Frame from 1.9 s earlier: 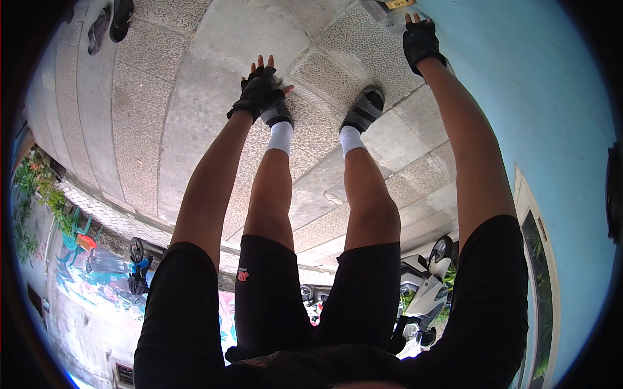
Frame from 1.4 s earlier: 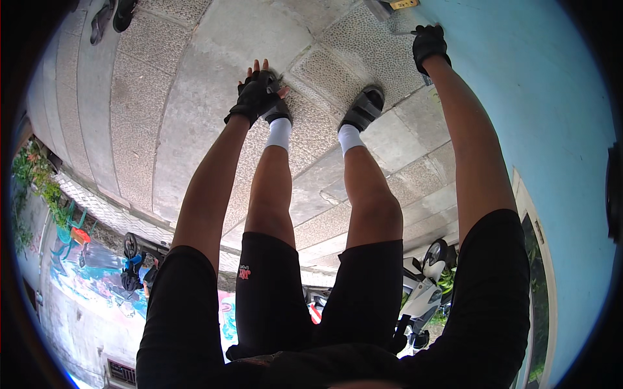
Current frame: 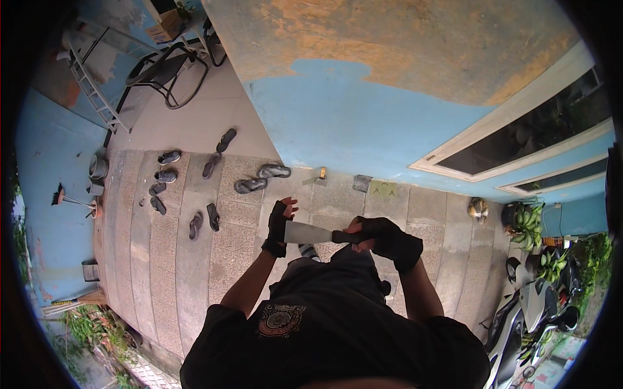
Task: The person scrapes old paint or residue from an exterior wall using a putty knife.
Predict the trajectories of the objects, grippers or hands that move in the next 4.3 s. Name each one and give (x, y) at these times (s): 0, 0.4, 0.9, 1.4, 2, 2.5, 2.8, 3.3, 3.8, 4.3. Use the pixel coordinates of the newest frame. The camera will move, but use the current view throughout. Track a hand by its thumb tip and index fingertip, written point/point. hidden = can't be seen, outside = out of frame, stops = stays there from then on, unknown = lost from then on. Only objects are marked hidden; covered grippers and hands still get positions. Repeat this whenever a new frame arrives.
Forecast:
putty knife with black handle: (327, 235) (446, 336) (537, 288) (432, 156) (438, 140) (452, 134) (446, 128) (417, 111) (385, 108) (386, 96)
left hand: (289, 205)/(291, 199) (334, 197)/(336, 192) (377, 192)/(378, 187) (398, 147)/(400, 143) (418, 126)/(418, 124) (436, 121)/(434, 122) (431, 118)/(430, 117) (401, 105)/(402, 102) (373, 104)/(373, 100) (369, 98)/(371, 96)
right hand: (358, 250)/(347, 234) (465, 314)/(458, 309) (529, 271)/(530, 272) (448, 188)/(448, 162) (445, 168)/(443, 152) (456, 154)/(454, 138) (453, 146)/(450, 131) (432, 129)/(422, 116) (405, 121)/(393, 109) (404, 104)/(394, 102)

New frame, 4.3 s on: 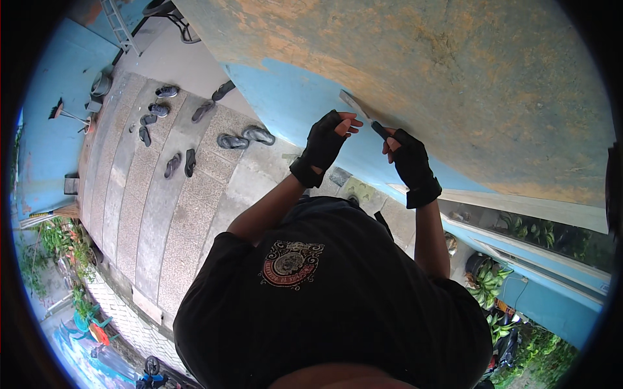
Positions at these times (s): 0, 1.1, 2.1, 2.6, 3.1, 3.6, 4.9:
putty knife with black handle: (373, 123) (368, 136) (364, 141) (369, 143) (375, 144) (372, 132) (366, 132)
left hand: (348, 121)/(355, 117) (356, 124)/(362, 117) (358, 136)/(368, 134) (355, 112)/(372, 134) (366, 113)/(377, 131) (354, 108)/(368, 120) (356, 108)/(367, 124)
right hand: (389, 141)/(381, 132) (381, 157)/(381, 140) (367, 163)/(366, 147) (365, 162)/(364, 147) (378, 161)/(373, 152) (369, 154)/(374, 151) (362, 154)/(367, 155)

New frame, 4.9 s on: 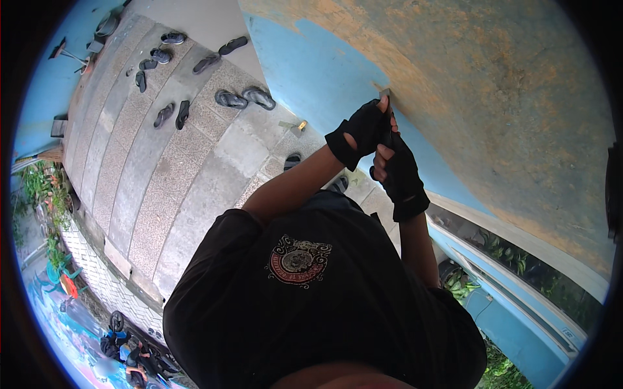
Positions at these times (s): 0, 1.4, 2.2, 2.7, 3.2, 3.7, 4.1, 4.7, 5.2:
putty knife with black handle: (388, 124) (377, 134) (346, 157) (366, 160) (359, 160) (355, 158) (345, 164) (346, 165) (341, 160)
left hand: (383, 97)/(390, 117) (311, 72)/(343, 76) (310, 51)/(383, 60) (338, 75)/(391, 79) (320, 64)/(380, 72) (282, 45)/(364, 47) (286, 50)/(366, 53) (300, 51)/(380, 64) (286, 46)/(372, 53)
right hand: (379, 146)/(383, 148) (362, 170)/(365, 147) (355, 177)/(342, 163) (371, 176)/(371, 161) (364, 175)/(365, 162) (357, 176)/(359, 145) (351, 180)/(346, 157) (353, 181)/(345, 156) (349, 176)/(342, 149)

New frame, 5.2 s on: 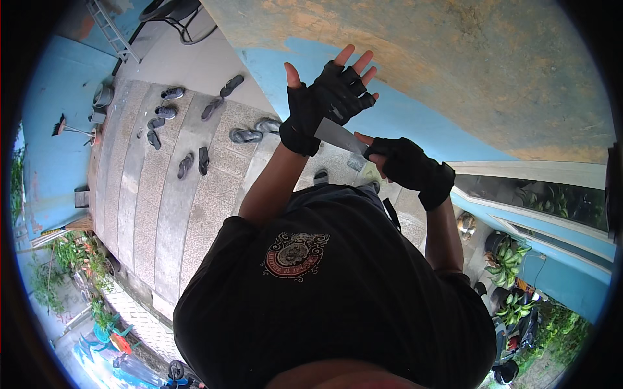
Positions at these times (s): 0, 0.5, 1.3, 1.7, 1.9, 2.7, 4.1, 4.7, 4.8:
putty knife with black handle: (361, 149) (386, 136) (389, 132) (387, 140) (381, 143) (388, 145) (401, 103) (395, 107) (392, 107)
left hand: (282, 63)/(354, 48) (270, 65)/(330, 39) (282, 72)/(337, 50) (294, 79)/(353, 58) (297, 81)/(361, 58) (286, 76)/(351, 55) (382, 80)/(397, 93) (377, 82)/(389, 96) (373, 82)/(386, 95)
right hand: (373, 161)/(359, 140) (391, 146)/(384, 129) (393, 147)/(388, 133) (393, 153)/(383, 145) (389, 155)/(380, 148) (394, 151)/(384, 147) (404, 132)/(408, 130) (393, 136)/(393, 132) (392, 134)/(392, 132)

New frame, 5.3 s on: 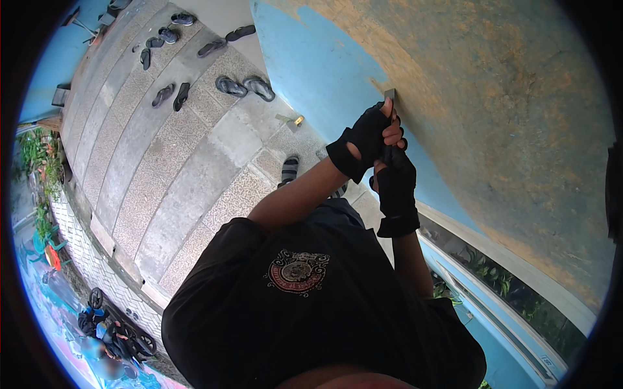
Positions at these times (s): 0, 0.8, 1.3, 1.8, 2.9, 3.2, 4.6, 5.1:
putty knife with black handle: (390, 131) (389, 125) (390, 124) (388, 127) (381, 120) (378, 122) (388, 124) (387, 119)
left hand: (382, 96)/(390, 115) (382, 88)/(390, 108) (381, 88)/(387, 109) (383, 89)/(389, 109) (375, 86)/(382, 104) (376, 90)/(383, 108) (386, 88)/(394, 110) (382, 83)/(392, 104)
right hand: (378, 158)/(380, 157) (378, 154)/(379, 150) (378, 156)/(378, 152) (376, 153)/(378, 146) (369, 146)/(370, 138) (367, 152)/(368, 151) (380, 155)/(380, 152) (378, 151)/(379, 150)

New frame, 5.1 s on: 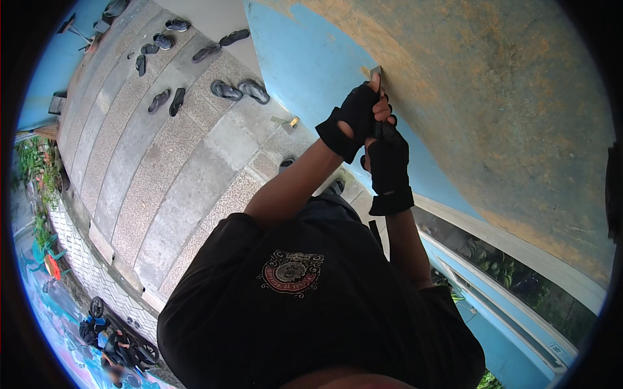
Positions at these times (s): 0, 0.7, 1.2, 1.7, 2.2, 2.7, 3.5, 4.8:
left hand: (371, 75)/(382, 94) (373, 76)/(382, 97) (374, 75)/(383, 95) (371, 75)/(380, 95) (372, 76)/(382, 96) (369, 77)/(378, 97) (363, 74)/(375, 91) (327, 96)/(333, 101)
right hand: (371, 140)/(372, 140) (369, 142)/(371, 139) (370, 139)/(371, 135) (370, 140)/(371, 142) (371, 141)/(372, 141) (370, 142)/(371, 138) (366, 137)/(368, 130) (370, 128)/(372, 103)

